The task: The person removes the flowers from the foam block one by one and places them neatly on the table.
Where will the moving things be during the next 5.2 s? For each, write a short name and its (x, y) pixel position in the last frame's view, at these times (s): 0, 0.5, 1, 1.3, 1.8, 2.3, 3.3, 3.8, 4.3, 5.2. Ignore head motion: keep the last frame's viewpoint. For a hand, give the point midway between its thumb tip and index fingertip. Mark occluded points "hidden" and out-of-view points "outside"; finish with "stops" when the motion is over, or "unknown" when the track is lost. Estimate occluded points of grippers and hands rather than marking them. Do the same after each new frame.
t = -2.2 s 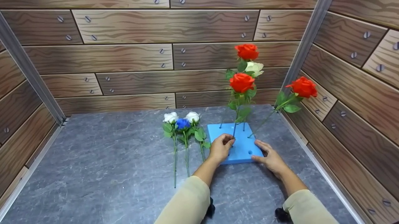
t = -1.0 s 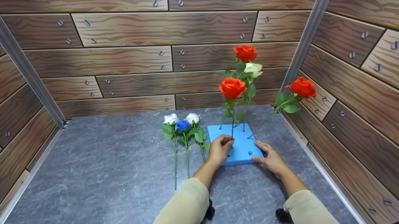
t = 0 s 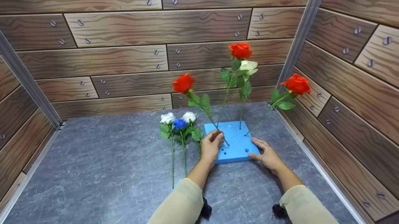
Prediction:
small red rose: (203, 108) (200, 104) (195, 105) (186, 106) (172, 114) (164, 125) (151, 137) (147, 141) (150, 144) (154, 145)
left hand: (228, 135) (220, 134) (210, 137) (202, 138) (186, 142) (175, 151) (160, 162) (157, 163) (158, 167) (160, 170)

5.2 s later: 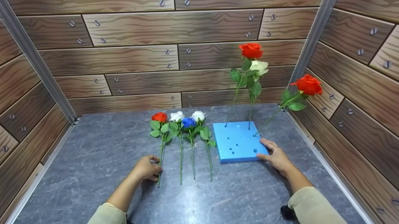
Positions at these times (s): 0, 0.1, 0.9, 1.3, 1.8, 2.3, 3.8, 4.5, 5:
left hand: (168, 167) (168, 167) (171, 161) (179, 152) (198, 146) (219, 146) (252, 143) (258, 137) (260, 135)

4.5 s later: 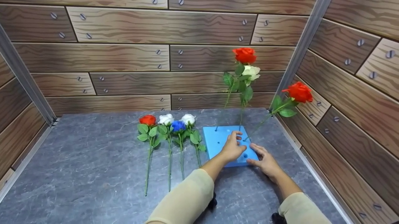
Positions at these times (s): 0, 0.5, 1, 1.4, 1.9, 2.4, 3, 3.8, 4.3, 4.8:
large red rose with a drooping petal: (273, 113) (273, 113) (273, 113) (274, 113) (267, 109) (270, 109) (274, 111) (272, 104) (273, 106) (261, 98)
left hand: (249, 142) (250, 140) (251, 141) (256, 143) (254, 142) (252, 140) (254, 138) (255, 135) (256, 136) (260, 134)

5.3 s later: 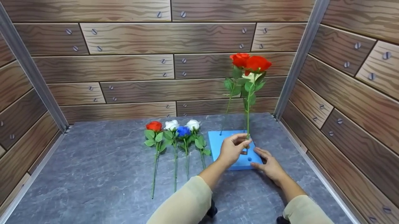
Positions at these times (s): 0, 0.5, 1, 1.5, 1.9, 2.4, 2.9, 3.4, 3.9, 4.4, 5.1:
large red rose with a drooping petal: (249, 103) (248, 107) (237, 105) (225, 105) (220, 109) (208, 112) (197, 115) (187, 116) (179, 117) (169, 121) (152, 123)
left hand: (255, 140) (249, 145) (239, 144) (231, 144) (227, 147) (217, 152) (207, 155) (198, 155) (190, 154) (179, 158) (165, 161)

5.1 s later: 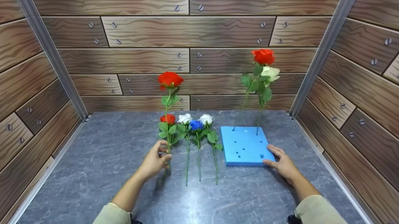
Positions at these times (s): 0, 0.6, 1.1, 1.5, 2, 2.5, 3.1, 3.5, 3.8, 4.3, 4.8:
large red rose with a drooping petal: (166, 116) (154, 121) (146, 128) (143, 135) (144, 143) (145, 144) (144, 145) stops
left hand: (178, 153) (164, 156) (155, 159) (151, 164) (151, 168) (151, 169) (150, 172) (149, 172) (148, 172) (152, 161) (160, 151)

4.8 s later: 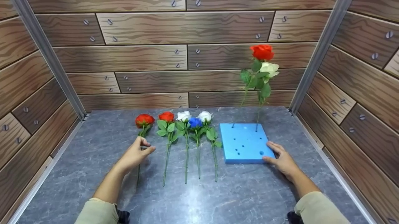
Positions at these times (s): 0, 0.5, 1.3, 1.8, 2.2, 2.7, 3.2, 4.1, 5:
left hand: (159, 149) (174, 142) (201, 137) (220, 134) (232, 133) (240, 132) (242, 129) (241, 126) (242, 124)

